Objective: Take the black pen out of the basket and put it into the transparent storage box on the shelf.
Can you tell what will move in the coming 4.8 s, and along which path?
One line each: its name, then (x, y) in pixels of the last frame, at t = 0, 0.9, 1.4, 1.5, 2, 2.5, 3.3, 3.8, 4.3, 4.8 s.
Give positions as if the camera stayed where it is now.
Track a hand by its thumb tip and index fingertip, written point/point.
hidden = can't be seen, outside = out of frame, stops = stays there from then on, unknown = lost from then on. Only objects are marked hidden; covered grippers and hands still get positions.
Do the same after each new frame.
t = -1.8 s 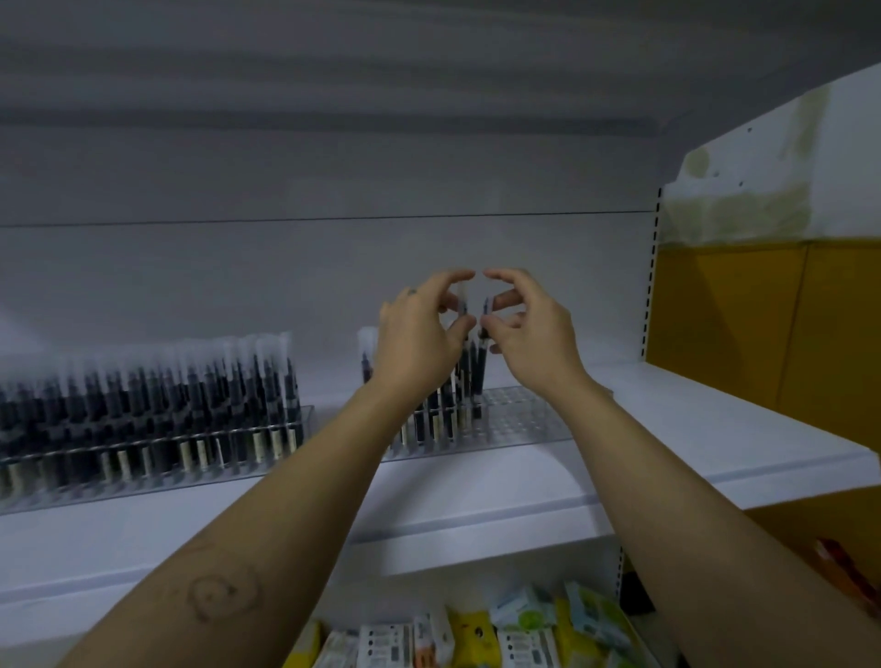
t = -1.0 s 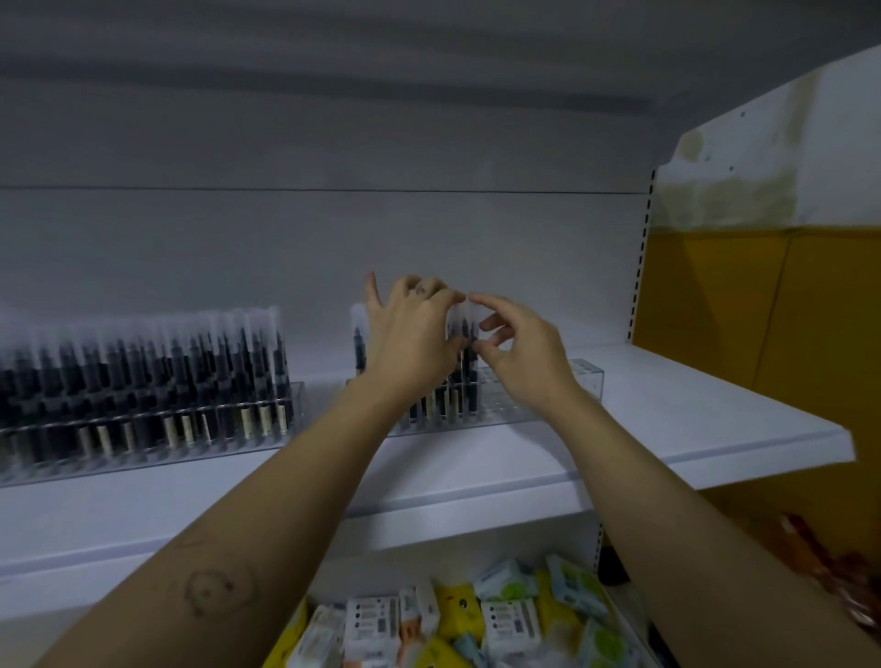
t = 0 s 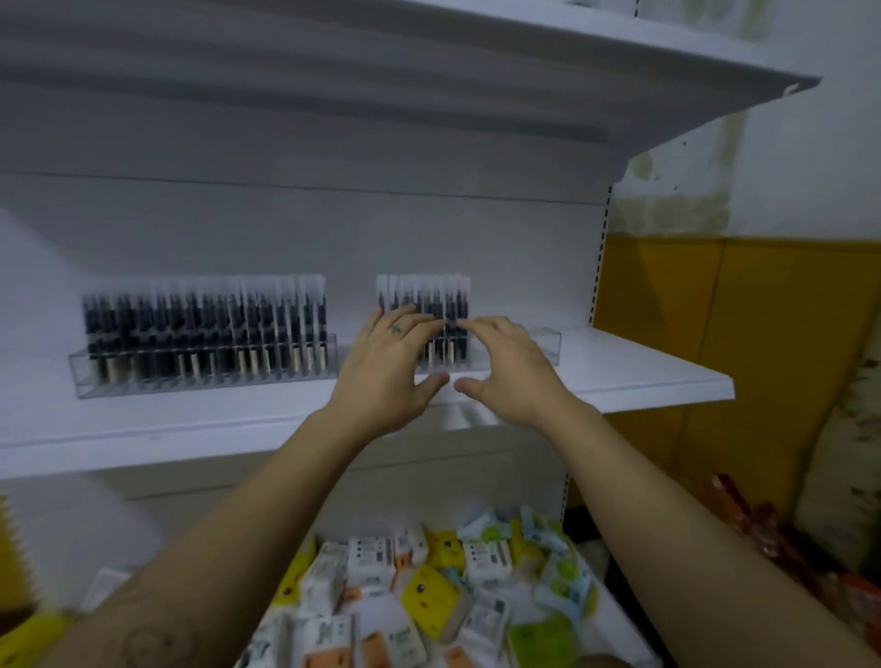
left hand: (449, 370)/(441, 316) outside/(352, 653) outside outside outside outside outside outside outside outside
right hand: (452, 376)/(460, 312) outside/(388, 650) outside outside outside outside outside outside outside outside

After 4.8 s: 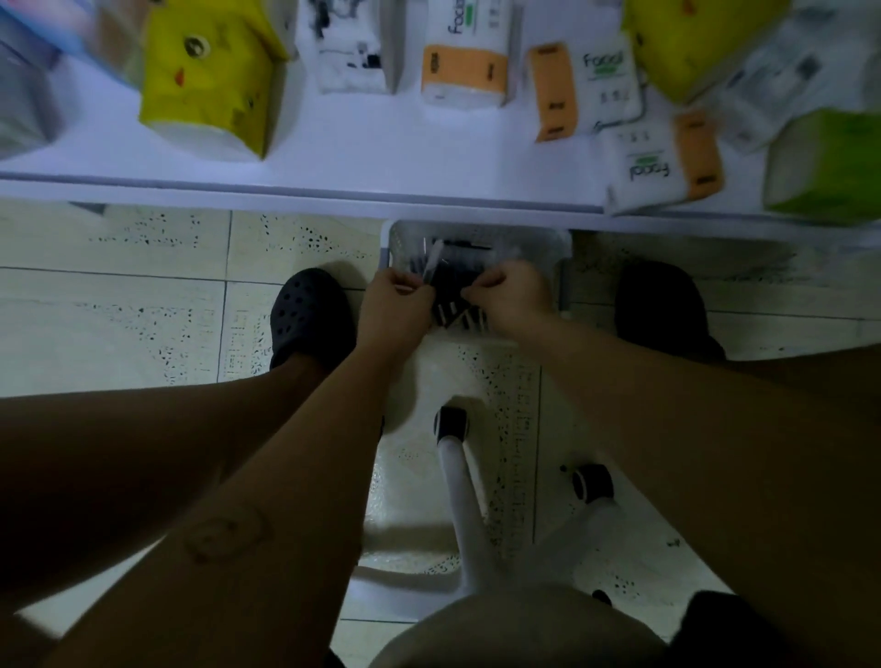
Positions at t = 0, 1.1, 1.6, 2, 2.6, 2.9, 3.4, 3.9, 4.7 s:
black pen with clear cap: (475, 289) outside hidden hidden hidden hidden hidden hidden hidden

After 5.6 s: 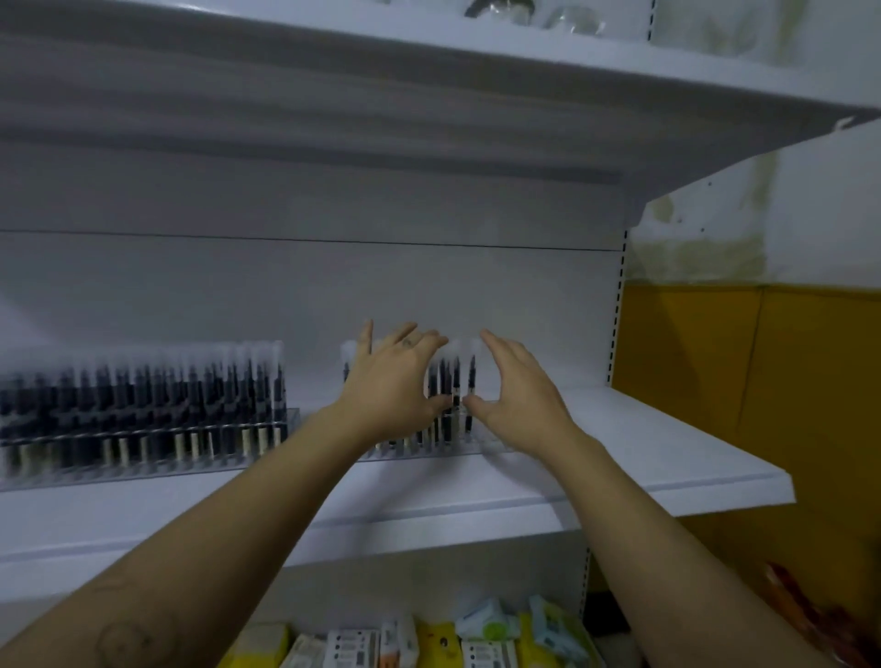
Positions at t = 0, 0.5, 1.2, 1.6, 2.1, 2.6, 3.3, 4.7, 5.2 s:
left hand: (453, 389)/(447, 325) (395, 537)/(390, 446) outside outside outside outside outside outside outside
right hand: (462, 390)/(485, 324) (392, 529)/(410, 429) outside outside outside outside outside outside outside

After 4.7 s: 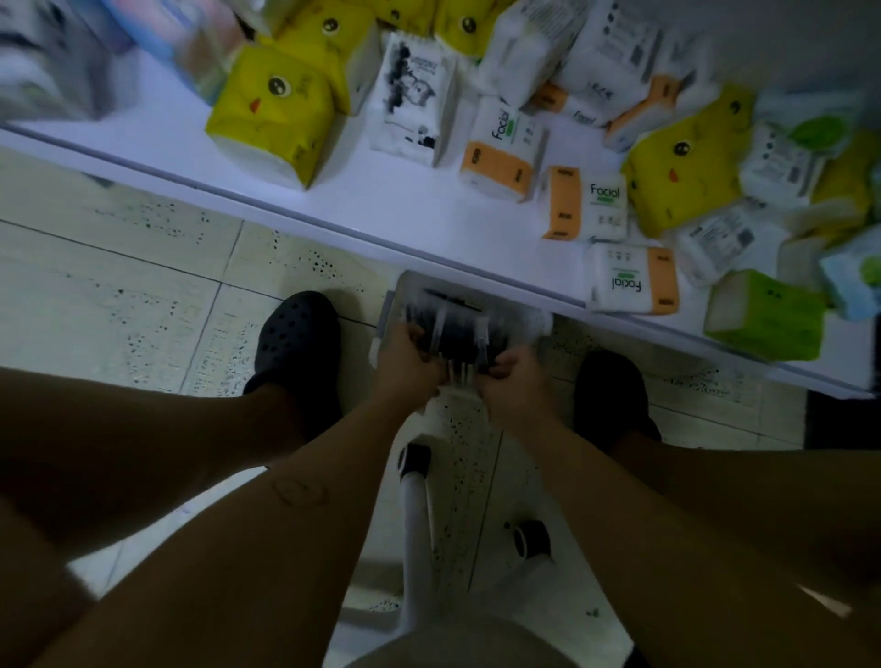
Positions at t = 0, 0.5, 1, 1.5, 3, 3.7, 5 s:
black pen with clear cap: (434, 344) (478, 303) (742, 190) hidden hidden hidden hidden
black pen with clear cap: (483, 353) (524, 326) (801, 223) hidden hidden hidden hidden
left hand: (439, 365)/(429, 340) (484, 319)/(485, 323) (847, 206)/(816, 247) unknown
right hand: (479, 378)/(491, 364) (524, 344)/(522, 350) (817, 256)/(835, 239) unknown

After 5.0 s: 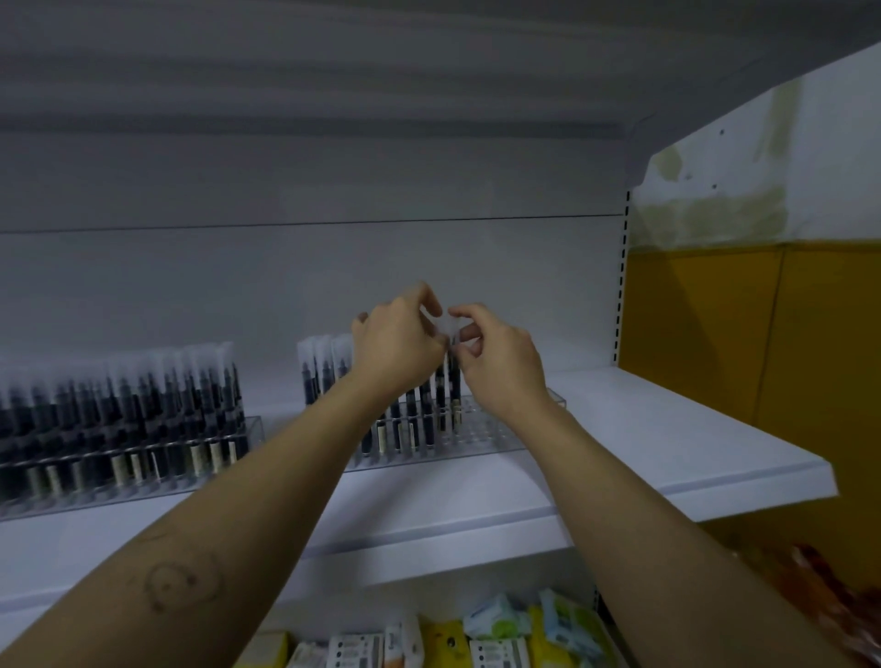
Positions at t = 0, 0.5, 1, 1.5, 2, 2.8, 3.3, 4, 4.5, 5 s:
left hand: (447, 328)/(440, 311) (437, 332)/(436, 321) (435, 325)/(431, 321) (423, 353)/(418, 312) (359, 537)/(363, 475) outside outside outside outside outside
right hand: (458, 339)/(451, 304) (454, 340)/(444, 310) (449, 355)/(444, 324) (444, 376)/(461, 306) (394, 529)/(404, 453) outside outside outside outside outside

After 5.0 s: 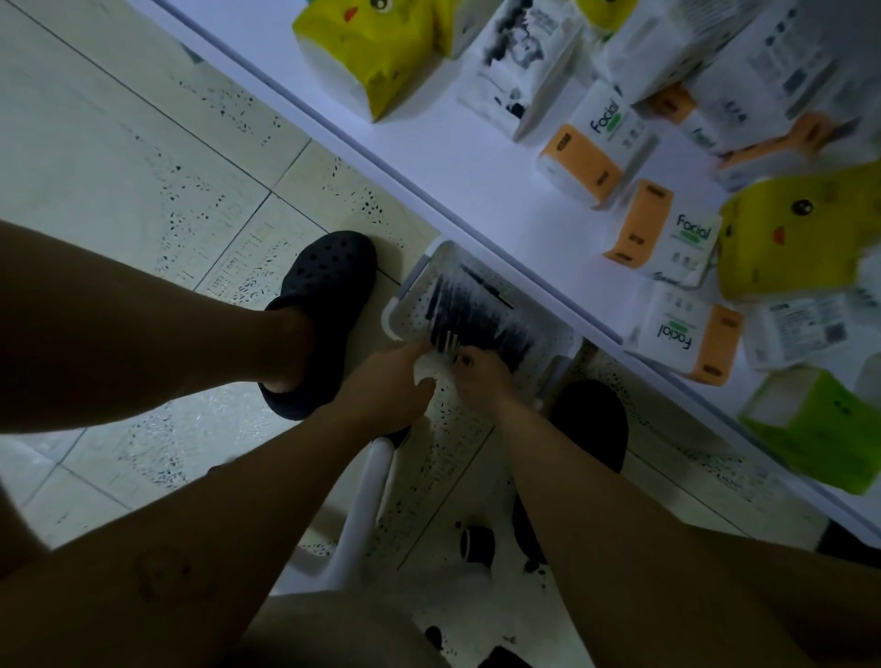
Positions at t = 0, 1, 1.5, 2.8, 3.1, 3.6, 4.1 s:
black pen with clear cap: hidden hidden hidden hidden (458, 330) (451, 333) (442, 365)
left hand: (437, 372)/(433, 331) (415, 335)/(409, 305) (412, 338)/(408, 316) (468, 358)/(453, 353) (443, 337)/(449, 338) (429, 373)/(445, 338) (429, 368)/(430, 380)
right hand: (454, 357)/(453, 353) (416, 338)/(436, 347) (447, 336)/(440, 359) (486, 376)/(476, 369) (486, 381)/(478, 376) (474, 384)/(484, 374) (455, 380)/(462, 397)

